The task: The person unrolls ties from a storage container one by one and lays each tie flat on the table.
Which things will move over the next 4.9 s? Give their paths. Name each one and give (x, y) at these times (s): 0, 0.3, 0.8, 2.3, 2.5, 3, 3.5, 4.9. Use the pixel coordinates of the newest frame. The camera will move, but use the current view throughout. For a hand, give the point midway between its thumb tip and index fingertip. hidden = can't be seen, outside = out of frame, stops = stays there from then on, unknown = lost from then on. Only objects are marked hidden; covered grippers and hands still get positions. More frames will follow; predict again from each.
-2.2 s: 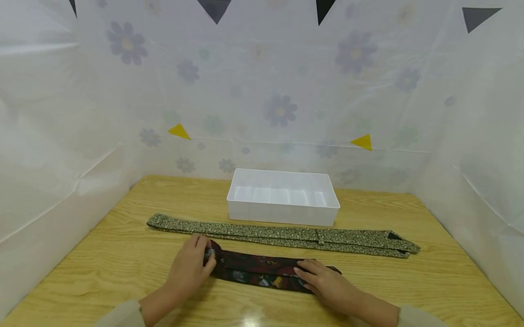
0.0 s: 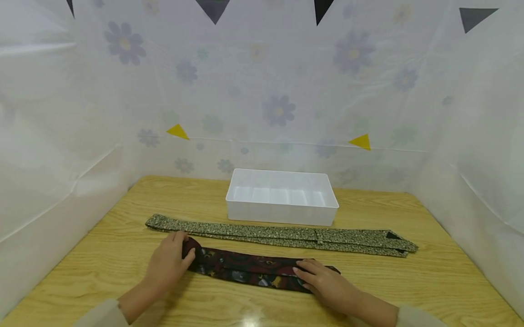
dark red patterned tie: (255, 270) (255, 270) (253, 269) (248, 266) (248, 266) (246, 266) (245, 266) (241, 265)
left hand: (193, 247) (188, 245) (181, 241) (175, 243) (173, 242) (169, 241) (170, 242) (151, 238)

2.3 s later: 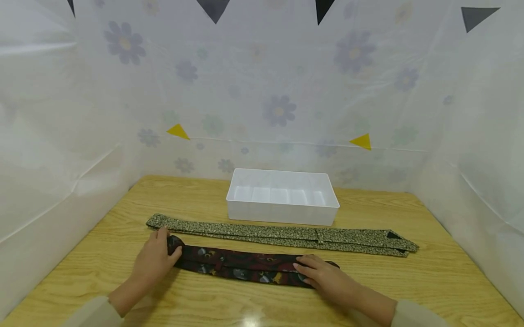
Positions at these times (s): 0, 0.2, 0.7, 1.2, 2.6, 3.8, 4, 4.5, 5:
dark red patterned tie: (249, 266) (249, 266) (247, 266) (246, 266) (241, 265) (238, 264) stops
left hand: (176, 243) (173, 242) (170, 241) (171, 242) (152, 238) (146, 241) (143, 241) stops

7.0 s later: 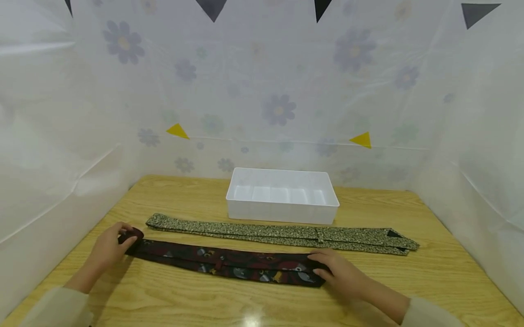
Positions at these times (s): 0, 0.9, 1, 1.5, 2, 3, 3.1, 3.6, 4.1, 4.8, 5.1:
dark red patterned tie: (232, 263) (232, 263) (232, 263) (233, 263) (236, 263) (250, 265) (251, 265) (259, 267) (266, 268) (277, 269) (282, 270)
left hand: (135, 234) (132, 234) (133, 235) (133, 235) (133, 236) (146, 236) (146, 236) (153, 237) (159, 239) (169, 239) (174, 241)
right hand: (313, 265) (321, 264) (322, 266) (323, 264) (326, 263) (343, 262) (345, 262) (352, 264) (360, 264) (373, 265) (378, 265)

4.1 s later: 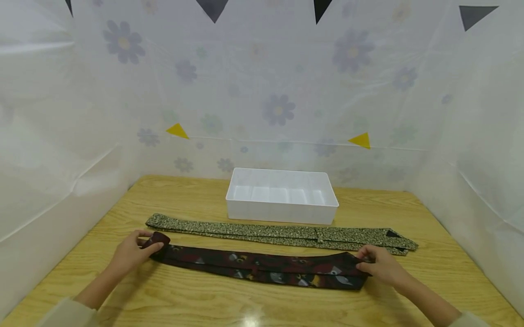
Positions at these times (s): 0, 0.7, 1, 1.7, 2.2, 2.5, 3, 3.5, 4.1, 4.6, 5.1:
dark red patterned tie: (265, 268) (277, 269) (282, 270) (294, 271) (304, 273) (309, 274) (316, 275) (321, 275) (327, 275) stops
left hand: (158, 239) (169, 239) (173, 241) (186, 243) (195, 245) (201, 246) (207, 248) (212, 249) (218, 250) stops
right hand: (359, 264) (372, 265) (377, 265) (390, 264) (401, 266) (407, 266) (414, 267) (420, 267) unknown

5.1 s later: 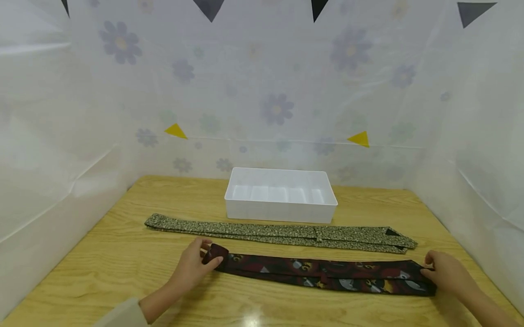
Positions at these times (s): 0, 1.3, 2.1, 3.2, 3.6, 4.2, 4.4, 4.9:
dark red patterned tie: (327, 274) (326, 274) (324, 275) (321, 274) (319, 274) (318, 273) (316, 273) (313, 274)
left hand: (220, 251) (220, 255) (219, 254) (207, 251) (205, 253) (202, 253) (199, 252) (188, 249)
right hand: (425, 268) (376, 277) stops

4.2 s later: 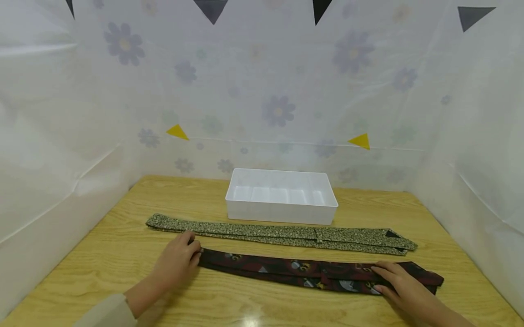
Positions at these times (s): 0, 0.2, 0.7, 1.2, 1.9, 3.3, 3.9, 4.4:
dark red patterned tie: (318, 274) (316, 274) (313, 274) (310, 273) (308, 274) (301, 273) (298, 273) (296, 272)
left hand: (202, 253) (199, 252) (189, 248) (183, 245) (181, 246) (164, 241) (159, 238) (157, 240)

